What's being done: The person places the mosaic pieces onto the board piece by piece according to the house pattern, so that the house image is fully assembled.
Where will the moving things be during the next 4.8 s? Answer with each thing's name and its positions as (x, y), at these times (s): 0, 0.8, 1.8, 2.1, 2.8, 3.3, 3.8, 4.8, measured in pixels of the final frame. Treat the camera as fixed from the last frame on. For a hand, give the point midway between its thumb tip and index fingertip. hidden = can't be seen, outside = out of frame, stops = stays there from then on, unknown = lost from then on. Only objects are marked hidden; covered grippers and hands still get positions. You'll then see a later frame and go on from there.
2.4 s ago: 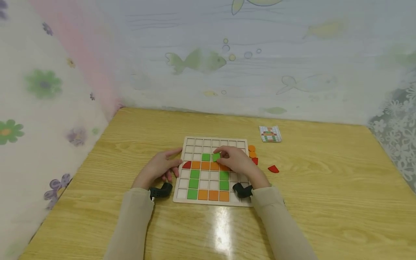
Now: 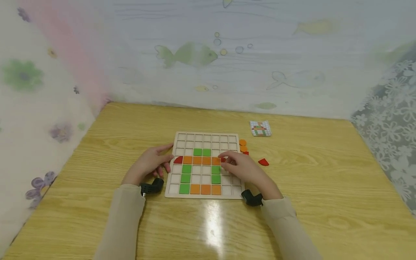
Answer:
right hand: (218, 162) (239, 161) (244, 155) (243, 157) (243, 160) (243, 161) (242, 160) (234, 155)

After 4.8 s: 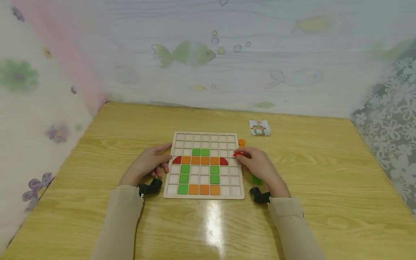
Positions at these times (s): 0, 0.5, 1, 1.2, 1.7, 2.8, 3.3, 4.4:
red quarter-circle tile: (239, 154) (234, 153) (228, 155) (228, 156) (220, 156) (201, 152) (194, 149) (188, 152)
right hand: (233, 155) (229, 154) (226, 155) (225, 155) (217, 154) (198, 151) (191, 149) (186, 150)

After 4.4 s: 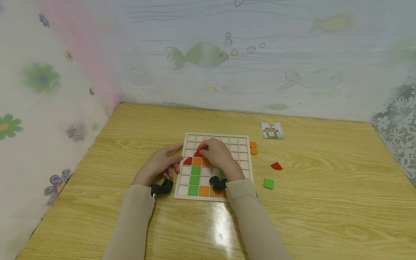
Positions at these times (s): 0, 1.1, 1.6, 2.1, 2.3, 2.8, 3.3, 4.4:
right hand: (197, 151) (197, 150) (203, 151) (213, 155) (216, 158) (230, 164) (242, 160) (269, 158)

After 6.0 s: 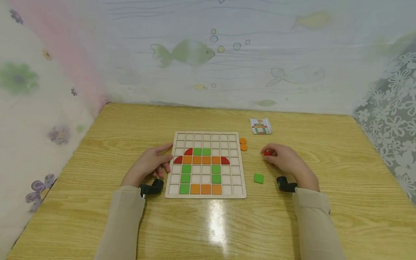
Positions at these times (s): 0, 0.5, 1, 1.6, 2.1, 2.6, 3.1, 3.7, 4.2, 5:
red quarter-circle tile: (267, 153) (261, 153) (256, 152) (258, 151) (246, 149) (236, 147) (235, 146) (221, 148) (217, 151) (215, 152)
right hand: (260, 156) (256, 156) (252, 152) (253, 153) (241, 152) (232, 149) (232, 146) (219, 149) (215, 150) (214, 152)

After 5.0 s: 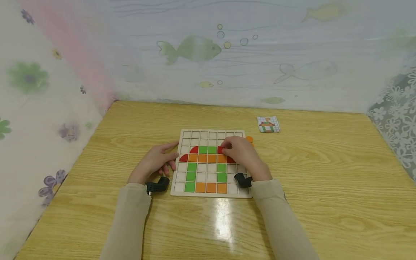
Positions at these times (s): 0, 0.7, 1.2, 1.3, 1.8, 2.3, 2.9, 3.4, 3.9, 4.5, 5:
right hand: (220, 150) (220, 150) (220, 150) (220, 150) (221, 147) (224, 148) (239, 157) (252, 167) (259, 177) (261, 174) (263, 174)

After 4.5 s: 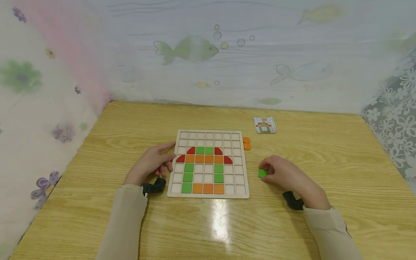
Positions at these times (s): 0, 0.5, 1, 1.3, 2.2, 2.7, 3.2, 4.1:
green square tile: (263, 173) (263, 174) (262, 168) (263, 166) (246, 154) (238, 150) (226, 146) (214, 143)
right hand: (258, 174) (260, 175) (259, 170) (259, 168) (242, 154) (234, 148) (222, 145) (213, 143)

